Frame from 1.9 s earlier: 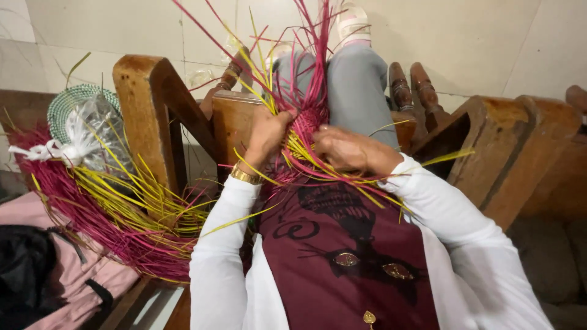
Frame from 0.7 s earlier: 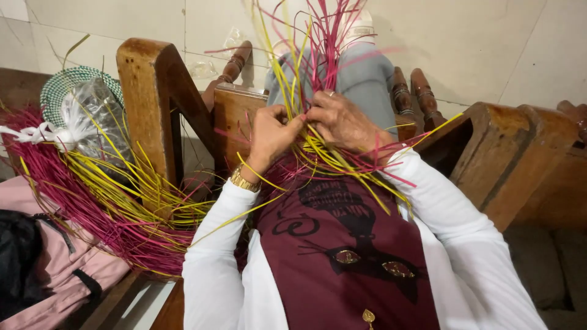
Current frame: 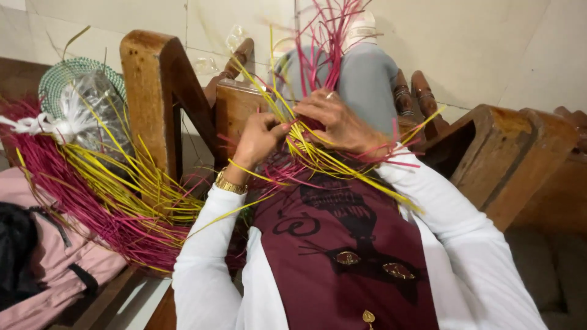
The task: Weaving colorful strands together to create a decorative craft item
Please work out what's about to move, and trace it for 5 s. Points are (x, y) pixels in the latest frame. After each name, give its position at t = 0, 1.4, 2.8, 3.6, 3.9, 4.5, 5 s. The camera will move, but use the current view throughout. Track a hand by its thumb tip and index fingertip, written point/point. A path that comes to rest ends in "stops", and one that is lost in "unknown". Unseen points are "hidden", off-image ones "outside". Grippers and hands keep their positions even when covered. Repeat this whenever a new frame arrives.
left hand: (292, 124)/(290, 128) (293, 124)/(295, 123) (296, 117)/(302, 120) (302, 121)/(304, 120) (300, 121)/(303, 121) (298, 119)/(301, 116) (301, 120)/(303, 124)
right hand: (301, 134)/(292, 111) (295, 127)/(300, 130) (304, 127)/(299, 125) (310, 116)/(304, 110) (313, 126)/(306, 129) (314, 120)/(302, 109) (316, 125)/(306, 124)

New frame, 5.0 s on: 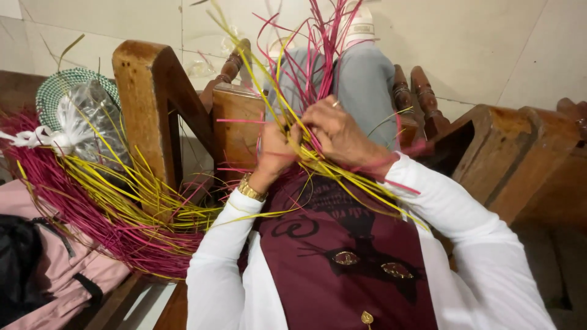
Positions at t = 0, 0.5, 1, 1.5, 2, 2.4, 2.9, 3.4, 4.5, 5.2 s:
left hand: (297, 123)/(299, 128) (298, 115)/(297, 118) (299, 122)/(301, 123) (304, 126)/(306, 127) (302, 130)/(277, 124) (295, 120)/(289, 121) (297, 126)/(296, 117) (291, 129)/(285, 125) (298, 119)/(300, 115) (298, 122)/(301, 128)
right hand: (312, 130)/(302, 129) (328, 167)/(322, 175) (307, 119)/(307, 117) (311, 123)/(305, 117) (298, 120)/(303, 118) (297, 123)/(296, 118) (297, 125)/(298, 119) (304, 126)/(298, 116) (306, 123)/(297, 112) (305, 107)/(306, 106)

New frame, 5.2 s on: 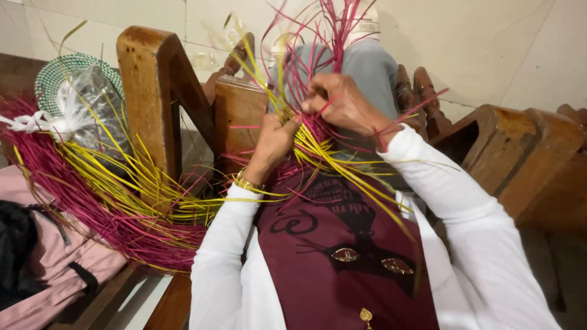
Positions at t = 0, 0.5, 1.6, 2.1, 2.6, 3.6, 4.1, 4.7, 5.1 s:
left hand: (302, 118)/(304, 124) (309, 122)/(311, 120) (306, 121)/(306, 113) (304, 116)/(303, 111) (301, 112)/(302, 114) (307, 132)/(306, 130) (304, 138)/(305, 135) (306, 136)/(303, 129) (305, 136)/(303, 129)
right hand: (309, 102)/(310, 102) (323, 129)/(316, 119) (314, 134)/(312, 128) (310, 135)/(301, 131) (308, 135)/(303, 138) (305, 115)/(302, 114) (298, 123)/(302, 117) (297, 114)/(300, 116) (296, 112)/(296, 114)

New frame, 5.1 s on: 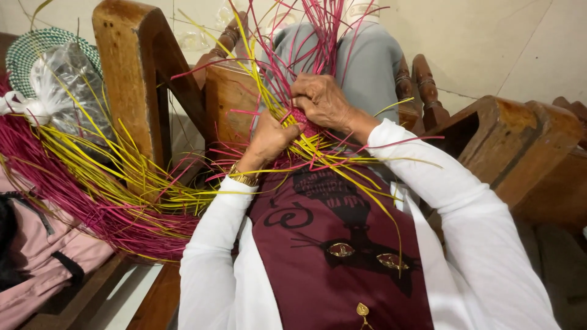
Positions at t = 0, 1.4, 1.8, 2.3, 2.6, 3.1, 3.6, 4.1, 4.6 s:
pink and yellow woven straw piece: (302, 125) (300, 125) (300, 126) (300, 125) (294, 128) (292, 132) stops
left hand: (300, 125)/(298, 116) (302, 127)/(301, 122) (301, 129)/(302, 125) (293, 123)/(293, 118) (275, 129)/(278, 134) (278, 134)/(283, 136) (281, 128)/(287, 128) (274, 134)/(280, 129) (283, 126)/(288, 129)
right hand: (291, 98)/(292, 101) (289, 102)/(292, 105) (289, 94)/(290, 98) (295, 112)/(295, 110) (294, 124)/(294, 117) (286, 126)/(282, 119) (289, 121)/(286, 122) (286, 137)/(280, 133) (296, 146)/(283, 135)

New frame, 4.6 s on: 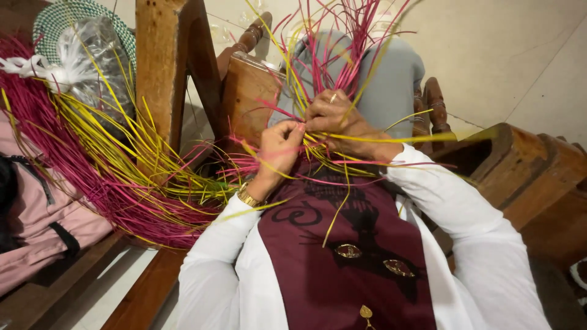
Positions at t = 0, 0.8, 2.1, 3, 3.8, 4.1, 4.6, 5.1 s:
pink and yellow woven straw piece: (313, 136) (315, 136) (319, 125) (317, 126) (332, 126) (327, 120) (328, 125) (333, 126)
left hand: (300, 125)/(304, 129) (300, 126)/(307, 126) (305, 118)/(306, 123) (306, 108)/(312, 113) (318, 120)/(321, 112) (324, 115)/(323, 112) (319, 112)/(316, 112) (321, 113)/(323, 107)
right hand: (316, 144)/(302, 133) (322, 138)/(305, 129) (302, 100)/(304, 94) (317, 114)/(323, 117) (340, 105)/(319, 97) (334, 101)/(331, 96) (329, 109)/(325, 95) (331, 103)/(334, 101)

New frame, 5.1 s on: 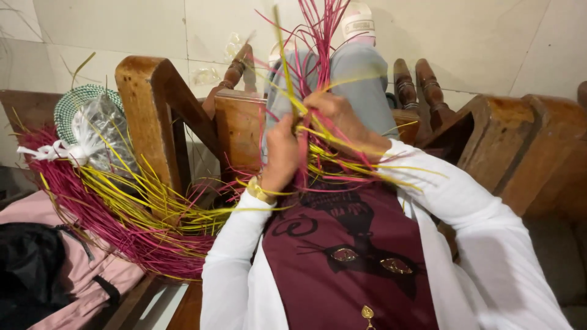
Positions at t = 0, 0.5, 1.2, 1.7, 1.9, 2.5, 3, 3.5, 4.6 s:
pink and yellow woven straw piece: (312, 139) (309, 130) (305, 123) (306, 122) (303, 122) (307, 128) (306, 141) (310, 133) (383, 131)
left hand: (300, 129)/(301, 123) (303, 120)/(295, 122) (297, 116)/(293, 115) (296, 111)/(286, 114) (289, 105)/(286, 110) (292, 123)/(287, 120) (303, 147)/(298, 147) (308, 163)/(302, 159) (406, 202)/(407, 177)
right hand: (299, 121)/(304, 118) (303, 175)/(312, 160) (311, 156)/(311, 147) (313, 155)/(310, 148) (310, 156)/(308, 150) (315, 166)/(313, 151) (303, 182)/(321, 152) (318, 155)/(321, 139) (391, 142)/(392, 131)

